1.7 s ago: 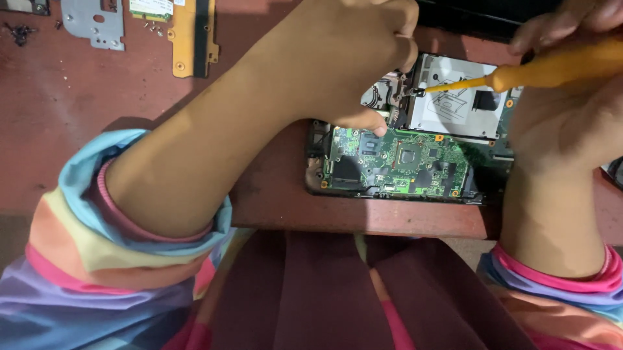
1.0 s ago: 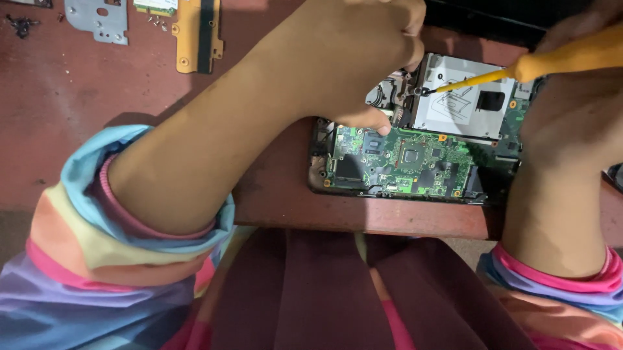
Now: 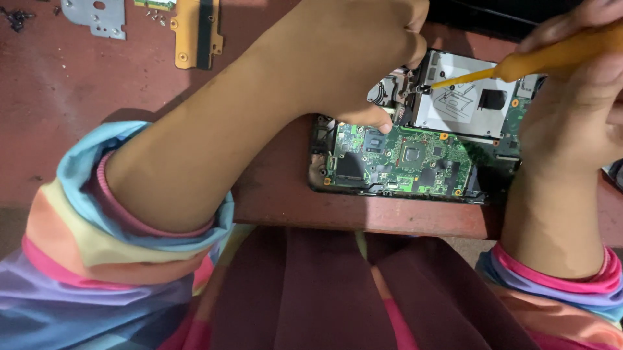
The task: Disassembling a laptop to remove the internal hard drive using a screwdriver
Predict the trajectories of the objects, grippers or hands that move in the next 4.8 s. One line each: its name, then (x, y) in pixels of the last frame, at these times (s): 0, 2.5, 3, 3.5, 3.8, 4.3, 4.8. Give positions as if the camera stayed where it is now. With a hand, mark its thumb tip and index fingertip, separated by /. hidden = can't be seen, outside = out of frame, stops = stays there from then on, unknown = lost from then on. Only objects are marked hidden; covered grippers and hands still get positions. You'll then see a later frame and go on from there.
yellow screwdriver with red cap: (528, 64) hidden outside outside outside outside outside
hard drive in metal caddy: (465, 95) (473, 98) (479, 104) (503, 121) (487, 115) (494, 103) (438, 51)
left hand: (380, 124)/(399, 51) (439, 85)/(438, 80) (426, 83)/(441, 86) (498, 109)/(479, 101) (447, 101)/(495, 110) (507, 98)/(507, 81) (466, 40)/outside

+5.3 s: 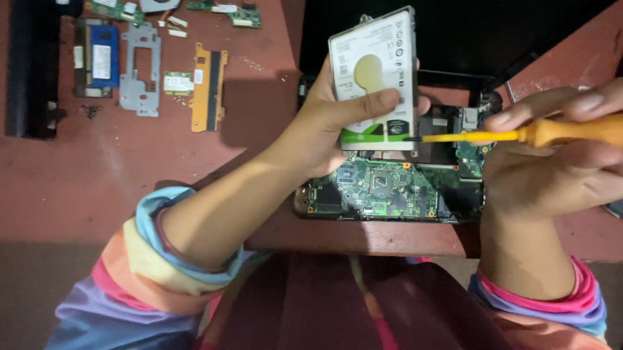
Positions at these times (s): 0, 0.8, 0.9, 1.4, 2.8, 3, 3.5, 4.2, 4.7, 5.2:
yellow screwdriver with red cap: (545, 133) (536, 117) (534, 111) (521, 67) (503, 121) (494, 124) (493, 127) stops
hard drive in metal caddy: (375, 81) (364, 79) (358, 75) (332, 60) (363, 96) stops
left hand: (392, 96)/(397, 59) (390, 95)/(369, 45) (386, 92)/(358, 41) (363, 64)/(325, 14) (394, 116)/(361, 54) (391, 112)/(360, 52) (392, 105)/(361, 49) stops
right hand: (612, 158)/(583, 118) (595, 118)/(568, 98) (590, 105)/(568, 81) (561, 72)/(561, 39) (561, 117)/(555, 83) (579, 105)/(532, 88) (588, 129)/(549, 98) (563, 112)/(558, 80) (555, 117)/(580, 62) (551, 124)/(582, 57)

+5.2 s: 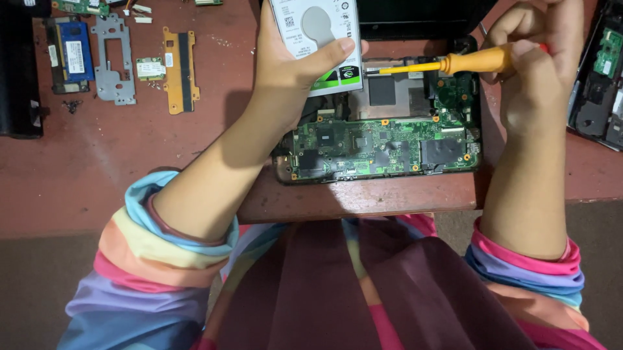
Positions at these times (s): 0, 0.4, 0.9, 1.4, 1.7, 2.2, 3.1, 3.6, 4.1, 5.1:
yellow screwdriver with red cap: (459, 63) (459, 63) (459, 60) (470, 53) (470, 54) (478, 57) (411, 141) (400, 136) (410, 138) (406, 127)
hard drive in metal caddy: (319, 37) (320, 37) (319, 36) (322, 37) (324, 36) (320, 34) (332, 44) (334, 45) (331, 41) (372, 47)
left hand: (351, 45)/outside (351, 45)/outside (350, 44)/outside (353, 45)/outside (355, 46)/outside (352, 43)/outside (361, 53)/(326, 9) (363, 53)/(329, 13) (352, 43)/(316, 4) (359, 38)/outside
right hand: (519, 48)/outside (535, 31)/outside (554, 26)/outside (520, 37)/outside (537, 33)/outside (521, 47)/(557, 3) (377, 83)/(380, 84) (377, 79)/(380, 81) (391, 87)/(387, 88) (412, 57)/(424, 42)

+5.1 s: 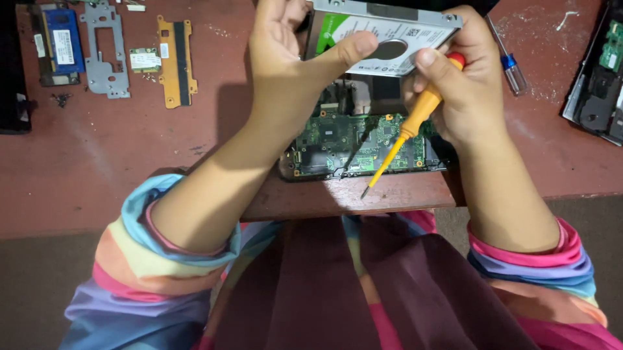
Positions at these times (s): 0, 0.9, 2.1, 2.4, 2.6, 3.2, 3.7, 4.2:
yellow screwdriver with red cap: (412, 124) (510, 49) (504, 44) (504, 44) (503, 44) (494, 44) (471, 39) (468, 40)
hard drive in metal caddy: (380, 41) (336, 14) (330, 12) (330, 13) (332, 13) (323, 9) (308, 4) (316, 6)
left hand: (367, 32)/outside (361, 37)/outside (356, 32)/outside (356, 31)/outside (354, 32)/outside (354, 29)/outside (341, 15)/outside (349, 23)/outside
right hand: (420, 52)/(432, 36) (581, 27)/(606, 19) (580, 25)/(591, 27) (580, 24)/(585, 30) (578, 22)/(583, 26) (563, 26)/(570, 19) (546, 25)/(548, 7) (557, 6)/outside

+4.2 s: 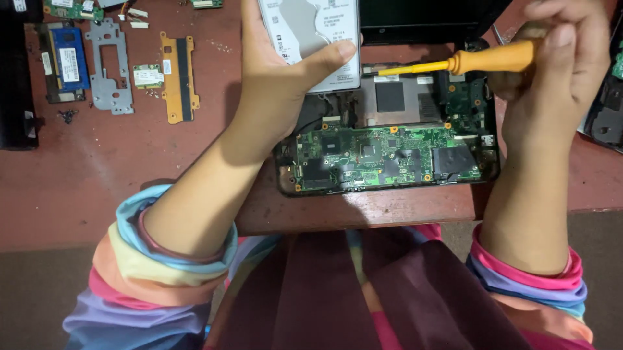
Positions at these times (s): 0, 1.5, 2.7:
right hand: (564, 31)/(534, 19) (556, 45)/(541, 21) (541, 64)/(543, 25)

